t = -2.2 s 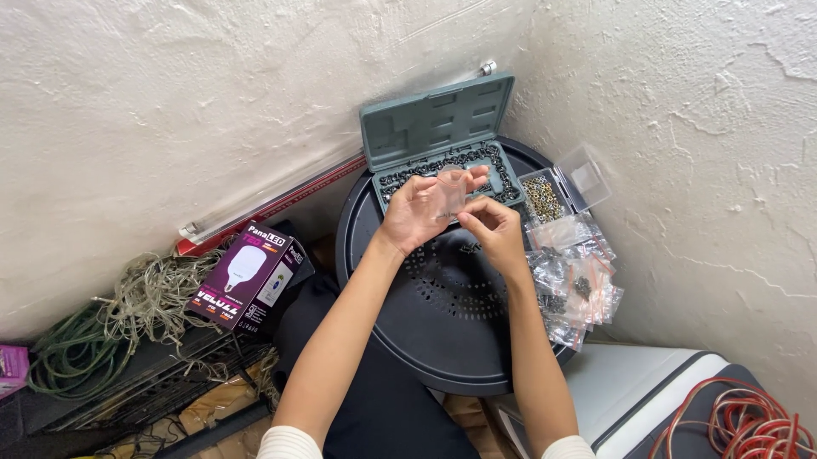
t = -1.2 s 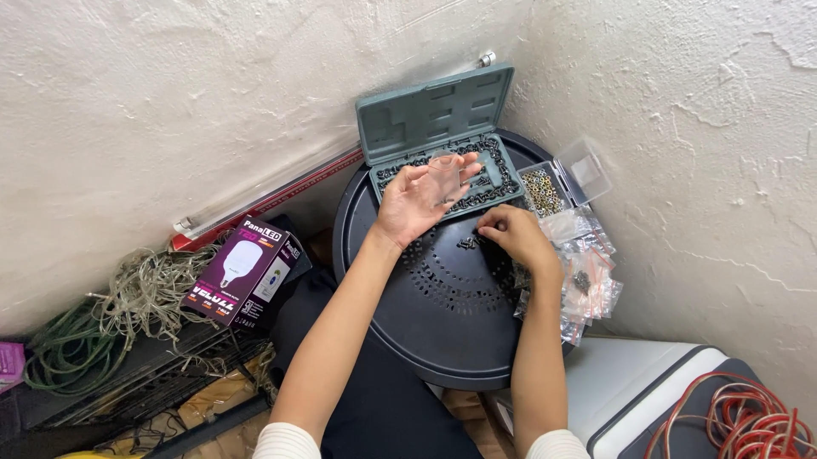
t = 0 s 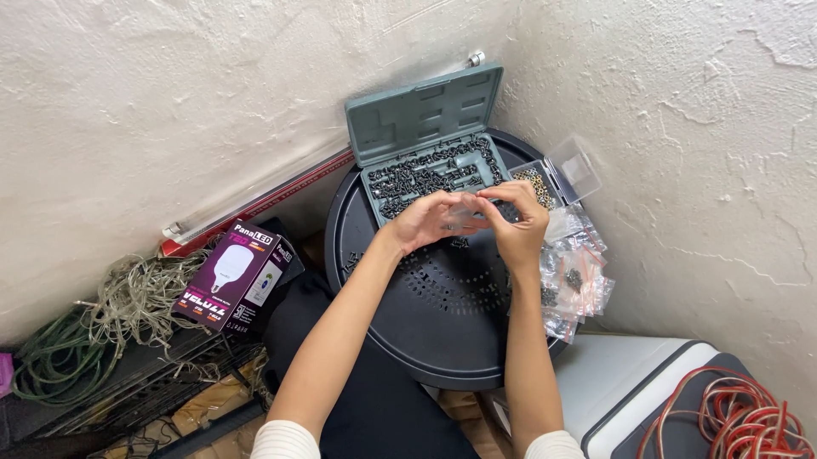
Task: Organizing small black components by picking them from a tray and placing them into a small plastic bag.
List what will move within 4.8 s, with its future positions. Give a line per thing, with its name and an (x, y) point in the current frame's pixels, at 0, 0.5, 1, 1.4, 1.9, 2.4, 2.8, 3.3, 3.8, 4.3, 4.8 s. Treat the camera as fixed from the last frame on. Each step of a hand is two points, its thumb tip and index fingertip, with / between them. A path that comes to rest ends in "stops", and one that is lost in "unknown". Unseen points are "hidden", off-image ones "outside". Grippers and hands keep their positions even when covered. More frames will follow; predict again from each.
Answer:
small clear plastic bag: (462, 213) (457, 204) (449, 194) (449, 194) (459, 209) (462, 212) (458, 206) (431, 181) (459, 209) (463, 208) (441, 181)
left hand: (459, 197)/(484, 200) (448, 186)/(480, 188) (436, 179)/(466, 178) (437, 178)/(468, 179) (454, 191)/(481, 194) (456, 194)/(484, 197) (450, 189)/(480, 191) (407, 169)/(445, 163) (456, 191)/(483, 195) (458, 192)/(485, 194) (425, 165)/(461, 162)
right hand: (474, 196)/(481, 193) (490, 189)/(490, 186) (472, 249)/(468, 237) (474, 246)/(473, 237) (493, 192)/(498, 187) (486, 194)/(486, 193) (496, 187)/(493, 188) (461, 244)/(458, 240) (501, 183)/(512, 181) (493, 188)/(499, 187) (474, 242)/(472, 228)

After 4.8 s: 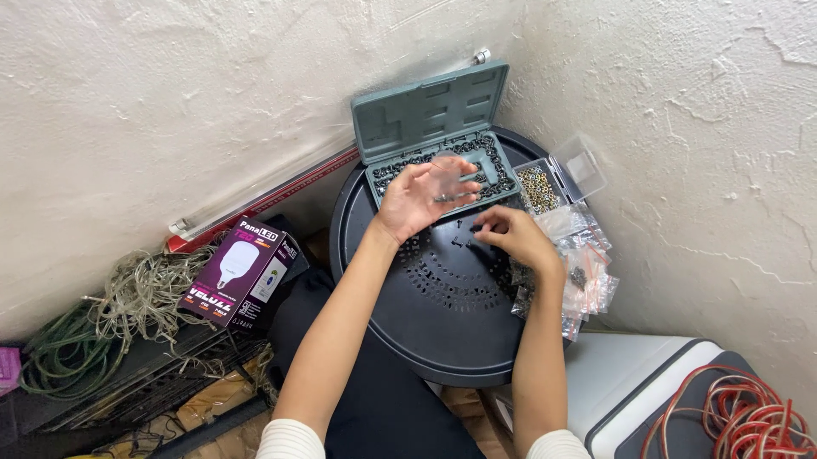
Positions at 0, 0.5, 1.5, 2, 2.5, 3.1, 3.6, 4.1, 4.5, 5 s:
small clear plastic bag: (446, 179) (446, 182) (458, 194) (463, 204) (456, 192) (455, 194) (456, 197) (456, 198) (468, 214) (464, 206)
left hand: (429, 163)/(465, 159) (431, 167)/(465, 164) (451, 178)/(480, 179) (459, 187)/(486, 190) (443, 177)/(475, 177) (443, 177)/(474, 176) (445, 179)/(475, 179) (451, 180)/(479, 182) (468, 198)/(487, 202) (459, 189)/(484, 191)
right hand: (478, 240)/(475, 226) (469, 238)/(465, 228) (496, 185)/(502, 186) (496, 186)/(494, 186) (461, 228)/(461, 225) (461, 229)/(470, 229) (471, 222)/(474, 220) (478, 213)/(479, 209) (484, 194)/(489, 191) (492, 191)/(493, 191)

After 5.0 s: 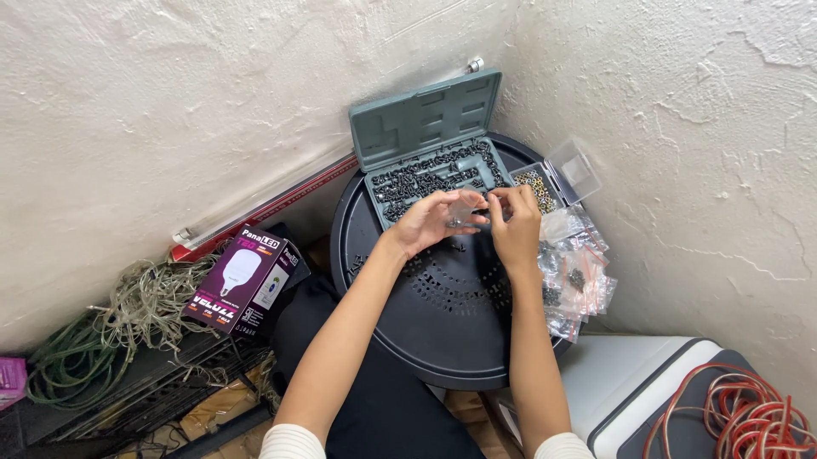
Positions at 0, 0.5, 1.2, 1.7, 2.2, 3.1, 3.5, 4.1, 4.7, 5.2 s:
small clear plastic bag: (462, 210) (433, 182) (453, 202) (465, 217) (444, 188) (447, 192) (455, 207) (462, 213) (437, 183) (441, 185)
left hand: (456, 194)/(481, 196) (410, 170)/(445, 162) (449, 186)/(478, 189) (462, 200)/(487, 204) (425, 177)/(457, 170) (431, 179)/(461, 174) (450, 188)/(477, 190) (456, 193)/(485, 197) (414, 172)/(449, 161) (421, 173)/(455, 165)
right hand: (489, 196)/(490, 195) (464, 255)/(459, 242) (484, 202)/(485, 199) (494, 197)/(494, 194) (453, 255)/(455, 245) (464, 252)/(461, 247) (475, 222)/(480, 218) (503, 194)/(496, 187) (456, 245)/(452, 239) (462, 259)/(462, 252)

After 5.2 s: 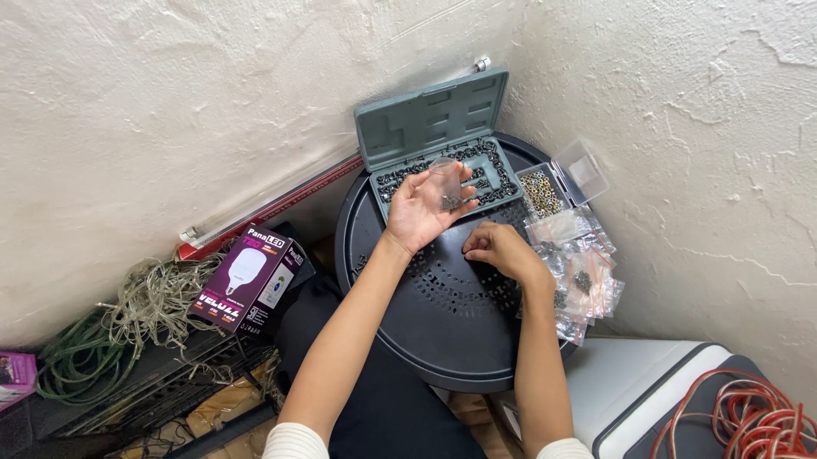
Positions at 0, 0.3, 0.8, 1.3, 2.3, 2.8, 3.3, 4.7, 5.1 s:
small clear plastic bag: (446, 185) (460, 203) (469, 216) (482, 210) (477, 208) (471, 221) (464, 220) (401, 166) (443, 189)
left hand: (425, 173)/(460, 164) (452, 185)/(480, 185) (464, 197)/(486, 198) (487, 228)/(490, 214) (491, 215)/(491, 210) (479, 196)/(495, 198) (474, 198)/(493, 209) (366, 143)/(413, 136) (423, 157)/(464, 167)
right hand: (467, 259)/(466, 252) (479, 214)/(477, 211) (484, 206)/(477, 200) (502, 194)/(501, 197) (485, 201)/(489, 197) (485, 207)/(479, 211) (478, 212)/(475, 204) (392, 262)/(393, 260) (468, 236)/(469, 232)

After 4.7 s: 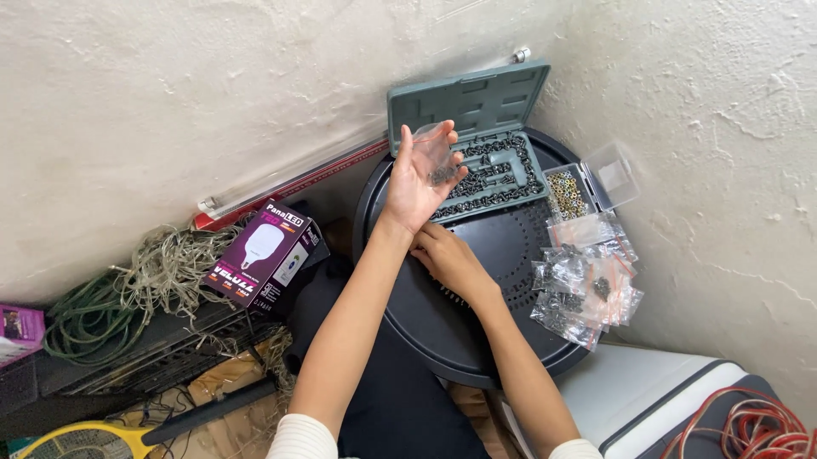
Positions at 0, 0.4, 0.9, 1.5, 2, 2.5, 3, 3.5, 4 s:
small clear plastic bag: (434, 154) (473, 181) (471, 181) (480, 194) (494, 218) (506, 212) (503, 206) stops
left hand: (401, 127)/(449, 124) (458, 147)/(497, 161) (458, 143)/(495, 158) (485, 157)/(508, 181) (510, 186)/(522, 215) (516, 200)/(521, 210) (516, 196)/(519, 200) (510, 191)/(515, 194) (507, 190)/(508, 194)
right hand: (412, 252)/(413, 250) (492, 232)/(493, 228) (496, 237)/(492, 229) (521, 199)/(527, 195) (519, 205)/(514, 199) (511, 204)/(515, 203) (506, 201)/(522, 192) (515, 195)/(515, 197) (516, 199)/(514, 200)

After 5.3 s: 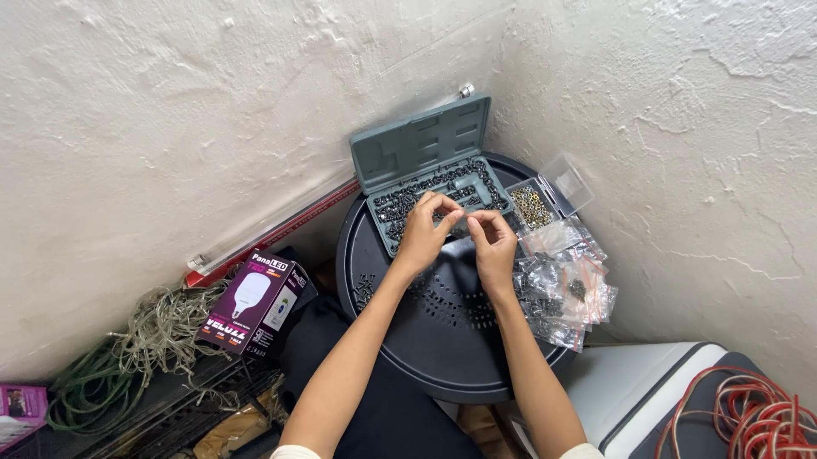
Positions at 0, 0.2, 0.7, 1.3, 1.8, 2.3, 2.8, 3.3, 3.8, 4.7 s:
small clear plastic bag: (460, 224) (459, 226) (460, 229) (496, 221) (566, 234) (561, 233) (556, 237) (546, 273) stops
left hand: (462, 212)/(460, 213) (465, 215)/(463, 215) (465, 218)/(462, 218) (485, 232)/(482, 226) (487, 233)/(491, 233) (469, 220)/(475, 220) (478, 231)/(484, 231) (484, 235)/(490, 236) (454, 226)/(455, 225) (379, 262)/(371, 263)
right hand: (467, 216)/(467, 215) (466, 217)/(467, 215) (466, 219)/(467, 219) (509, 209)/(507, 212) (580, 228)/(585, 226) (572, 238)/(583, 224) (563, 232)/(581, 216) (549, 282)/(551, 255) (535, 242)/(544, 232) (370, 315)/(362, 284)

